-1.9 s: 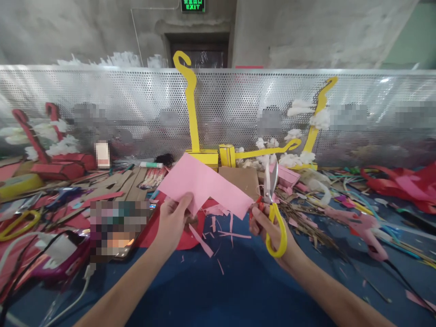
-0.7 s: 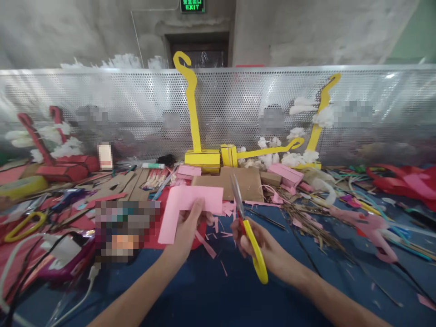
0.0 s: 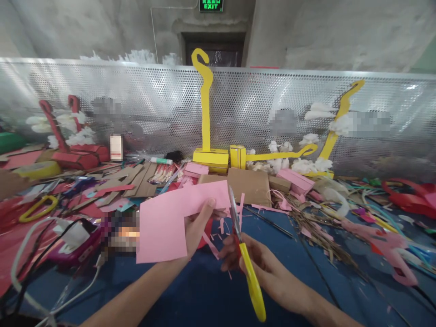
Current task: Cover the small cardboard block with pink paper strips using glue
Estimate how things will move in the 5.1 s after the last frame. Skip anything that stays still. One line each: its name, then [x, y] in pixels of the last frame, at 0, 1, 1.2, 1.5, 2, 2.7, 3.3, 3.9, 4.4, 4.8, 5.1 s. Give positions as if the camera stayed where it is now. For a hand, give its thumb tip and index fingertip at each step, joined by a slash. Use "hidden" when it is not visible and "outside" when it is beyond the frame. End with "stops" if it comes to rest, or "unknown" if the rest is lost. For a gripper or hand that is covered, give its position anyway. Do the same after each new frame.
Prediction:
yellow-handled scissors: [242, 245] [241, 246] [241, 246] [241, 244] [240, 242] [243, 242] [242, 244] [241, 243] [241, 243] [243, 237] [253, 233]
pink paper sheet: [173, 220] [170, 223] [170, 223] [169, 224] [169, 226] [170, 230] stops
right hand: [239, 257]/[227, 249] [237, 258]/[226, 250] [237, 257]/[227, 250] [236, 256]/[228, 252] [235, 254]/[227, 251] [241, 265]/[230, 249] [239, 257]/[229, 247] [238, 256]/[229, 249] [238, 254]/[230, 251] [240, 251]/[232, 244] [252, 249]/[237, 240]

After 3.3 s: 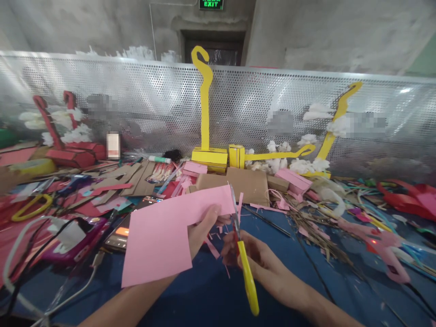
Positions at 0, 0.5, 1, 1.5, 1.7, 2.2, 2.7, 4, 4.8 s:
yellow-handled scissors: [240, 243] [240, 243] [240, 242] [242, 236] [252, 232] [257, 226] [261, 225] [271, 214] [265, 215]
pink paper sheet: [168, 233] [166, 232] [166, 232] [166, 232] [166, 231] [178, 211] [208, 217] [187, 163] [204, 177]
left hand: [215, 209]/[217, 215] [213, 208]/[214, 215] [213, 209]/[203, 219] [214, 209]/[215, 215] [215, 206]/[220, 218] [208, 211]/[205, 224] [223, 244]/[220, 245] [186, 173]/[183, 181] [206, 184]/[202, 193]
right hand: [238, 256]/[228, 246] [237, 255]/[227, 248] [237, 253]/[229, 250] [238, 250]/[231, 243] [251, 248]/[236, 239] [255, 233]/[245, 231] [245, 234]/[243, 230] [255, 218]/[257, 220] [255, 219]/[251, 220]

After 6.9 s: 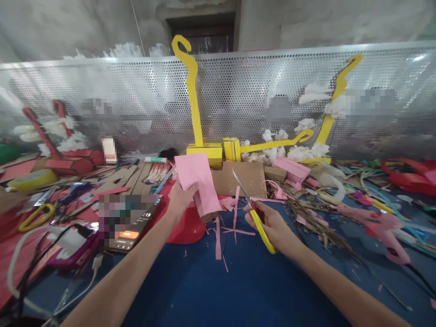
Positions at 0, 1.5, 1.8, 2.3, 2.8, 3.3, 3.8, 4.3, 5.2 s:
yellow-handled scissors: [252, 211] [258, 210] [259, 221] [258, 225] [258, 225] [256, 227] stops
pink paper sheet: [197, 177] [192, 173] [207, 181] [215, 187] [215, 187] [214, 187] [215, 191] [217, 191] [219, 192]
left hand: [200, 184]/[196, 181] [194, 179]/[192, 188] [204, 186]/[197, 198] [208, 193]/[203, 200] [204, 188]/[193, 203] [204, 189]/[195, 204] [205, 191]/[198, 206] [206, 193]/[198, 206] [208, 195]/[202, 205]
right hand: [244, 219]/[246, 213] [250, 218]/[253, 213] [254, 227]/[260, 225] [253, 238]/[259, 235] [254, 240]/[263, 237] [253, 238]/[264, 238] [251, 240]/[256, 237] [250, 243]/[260, 243] [248, 240]/[260, 241]

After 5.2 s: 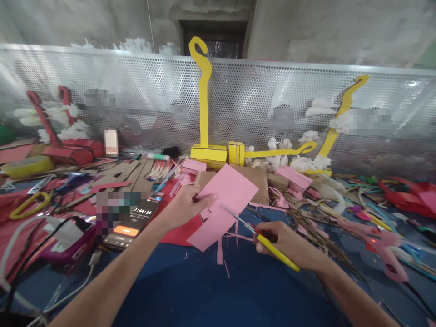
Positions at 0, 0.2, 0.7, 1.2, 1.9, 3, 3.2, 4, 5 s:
yellow-handled scissors: [258, 235] [257, 235] [259, 229] [255, 233] [252, 232] [249, 232] [250, 234] [279, 211] [270, 205]
pink paper sheet: [226, 195] [226, 195] [216, 177] [200, 165] [217, 179] [219, 179] [217, 178] [198, 191] [198, 191]
small pink paper rectangle: hidden hidden hidden hidden hidden hidden hidden [253, 213] [226, 189]
left hand: [215, 198]/[207, 208] [215, 198]/[207, 209] [205, 184]/[198, 194] [209, 183]/[208, 181] [223, 195]/[221, 209] [225, 198]/[224, 209] [221, 196]/[220, 209] [220, 191]/[218, 188] [228, 183]/[226, 185]
right hand: [252, 246]/[263, 249] [252, 248]/[264, 250] [254, 240]/[257, 234] [255, 242]/[246, 249] [253, 241]/[246, 245] [242, 243]/[245, 248] [253, 251]/[243, 249] [276, 211]/[257, 215] [261, 212]/[266, 213]

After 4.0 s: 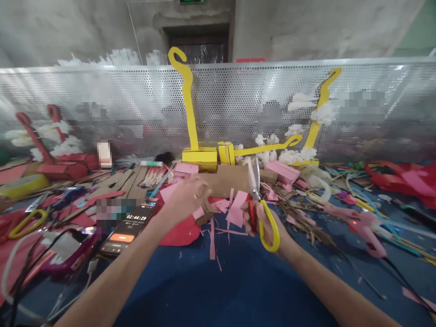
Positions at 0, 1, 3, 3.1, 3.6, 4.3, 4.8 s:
small cardboard block with pink strips: [203, 213] [203, 213] [220, 207] stops
small pink paper rectangle: [238, 208] [214, 188] [238, 213] stops
left hand: [208, 190]/[207, 188] [215, 182]/[215, 185] [228, 209]/[225, 199] [231, 214]/[225, 199] [232, 222]/[224, 199] [232, 227]/[225, 203] [233, 226]/[226, 201]
right hand: [257, 204]/[243, 209] [246, 206]/[253, 207] [239, 212]/[246, 217] [239, 213]/[248, 220] stops

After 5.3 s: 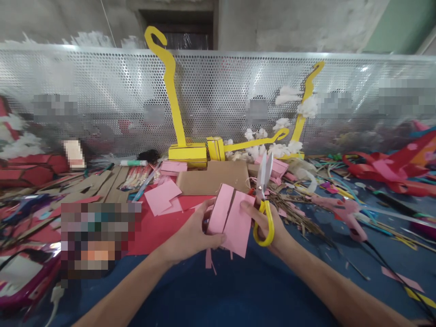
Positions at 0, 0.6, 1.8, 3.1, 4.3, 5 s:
yellow-handled scissors: [262, 200] [265, 196] [268, 196] [263, 192] [253, 200] [253, 201]
small cardboard block with pink strips: [220, 211] [222, 210] [218, 205] [220, 217] [211, 201] [212, 206]
small pink paper rectangle: [239, 223] [239, 224] [233, 222] [226, 210] [228, 207] [229, 210]
left hand: [229, 238]/[220, 204] [228, 235]/[222, 201] [220, 222]/[221, 194] [207, 207]/[218, 209] [219, 219]/[211, 196] [222, 217]/[216, 200]
right hand: [242, 203]/[244, 210] [244, 201]/[247, 204] [244, 200]/[251, 205] [243, 203]/[246, 197] [234, 208]/[241, 212] [234, 211]/[240, 211]

